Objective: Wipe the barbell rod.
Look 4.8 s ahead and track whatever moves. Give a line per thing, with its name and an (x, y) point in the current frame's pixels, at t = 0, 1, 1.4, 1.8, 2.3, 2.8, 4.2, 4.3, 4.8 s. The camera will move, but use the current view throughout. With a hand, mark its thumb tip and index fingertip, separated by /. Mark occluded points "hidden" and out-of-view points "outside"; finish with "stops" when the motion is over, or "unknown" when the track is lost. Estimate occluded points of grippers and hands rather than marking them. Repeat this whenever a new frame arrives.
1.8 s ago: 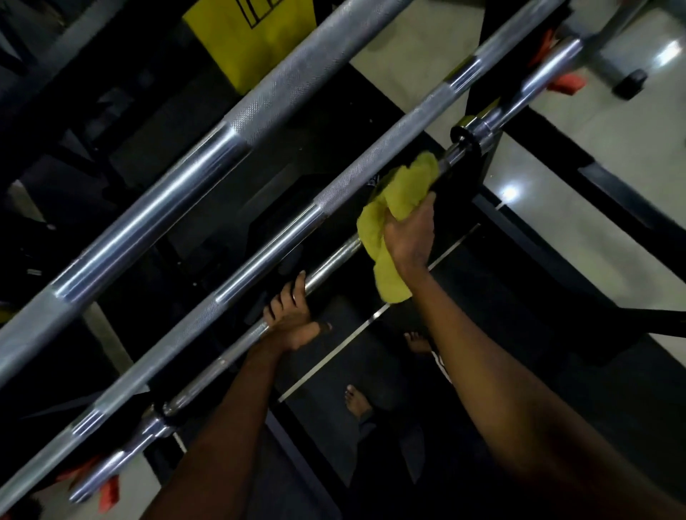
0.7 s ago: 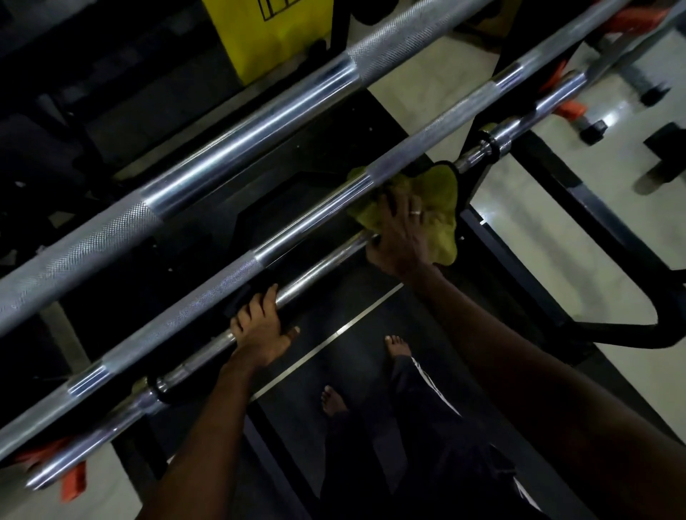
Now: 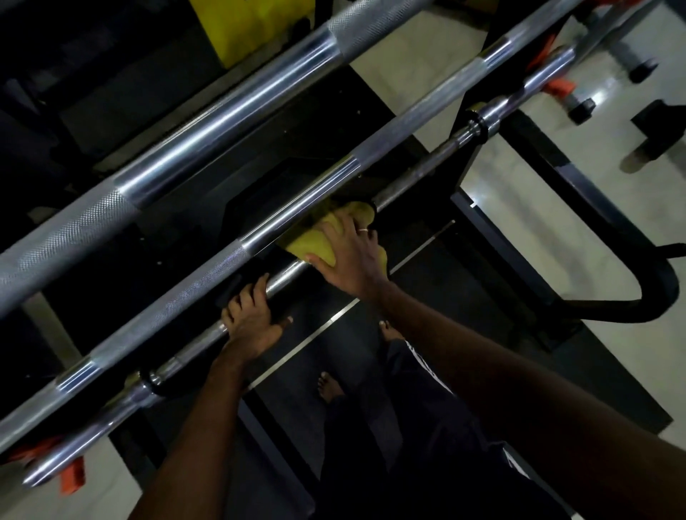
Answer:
yellow towel: (334, 238) (308, 315) (319, 259) (300, 273) (263, 299) (247, 314) (110, 436) (110, 442) (118, 430)
left hand: (291, 318)/(260, 274) (241, 347)/(226, 306) (226, 364)/(199, 327) (226, 361)/(192, 330) (200, 397)/(168, 378) (170, 438)/(119, 427) (99, 496)/(55, 486) (98, 498)/(60, 484) (90, 503)/(52, 491)
right hand: (310, 259)/(322, 229) (320, 260)/(325, 280) (305, 272)/(316, 241) (280, 284)/(297, 256) (271, 320)/(246, 289) (255, 335)/(224, 303) (67, 469)/(53, 428) (102, 464)/(61, 451) (41, 456)/(77, 408)

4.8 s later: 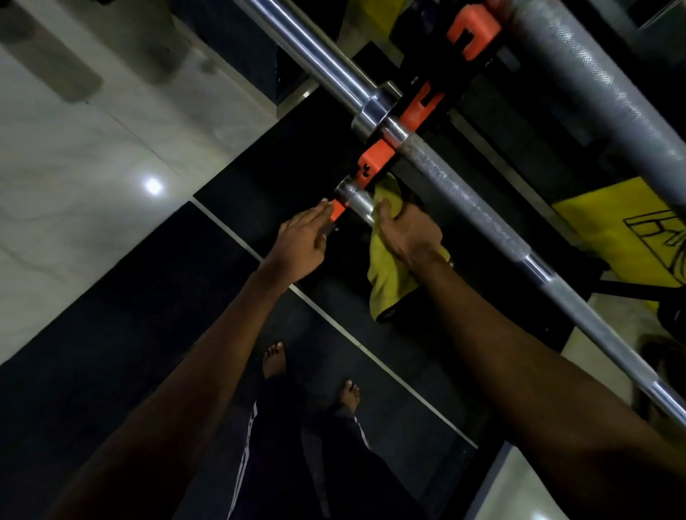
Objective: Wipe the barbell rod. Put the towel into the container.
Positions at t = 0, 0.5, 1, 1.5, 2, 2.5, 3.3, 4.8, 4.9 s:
yellow towel: (394, 252) (387, 242) (397, 248) (395, 243) (387, 275) (434, 338) outside hidden hidden
left hand: (321, 237)/(330, 202) (344, 194)/(347, 177) (333, 191)/(343, 177) (333, 206)/(354, 189) (342, 219)/(362, 202) (349, 250)/(372, 219) outside/(661, 512) unknown
right hand: (382, 199)/(402, 210) (376, 254)/(387, 214) (381, 188)/(371, 190) (375, 246)/(401, 216) (390, 263)/(422, 243) (451, 315)/(483, 290) outside unknown

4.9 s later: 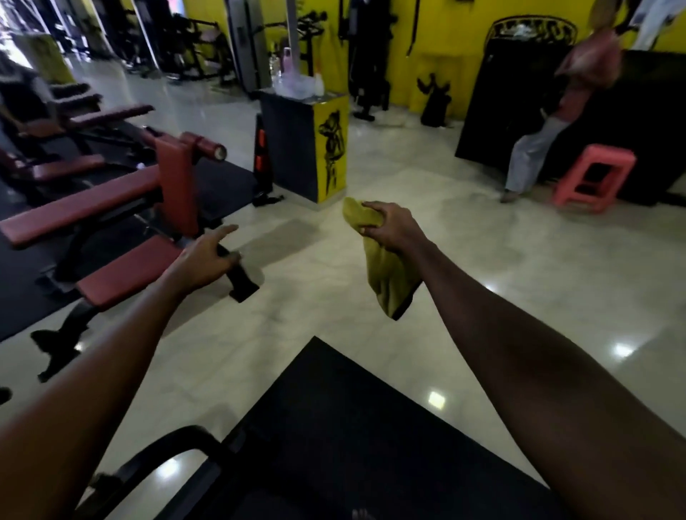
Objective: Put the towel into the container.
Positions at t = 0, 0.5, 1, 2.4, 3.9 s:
yellow towel: (386, 261) (378, 184) (354, 133) (324, 73) (295, 87)
left hand: (242, 252)/(238, 225) (271, 173)/(266, 157) (268, 118)/(264, 105) (272, 60)/(270, 52) (278, 72)/(277, 67)
right hand: (362, 230)/(364, 203) (356, 162)/(358, 144) (337, 111)/(339, 97) (314, 62)/(317, 56) (294, 85)/(297, 83)

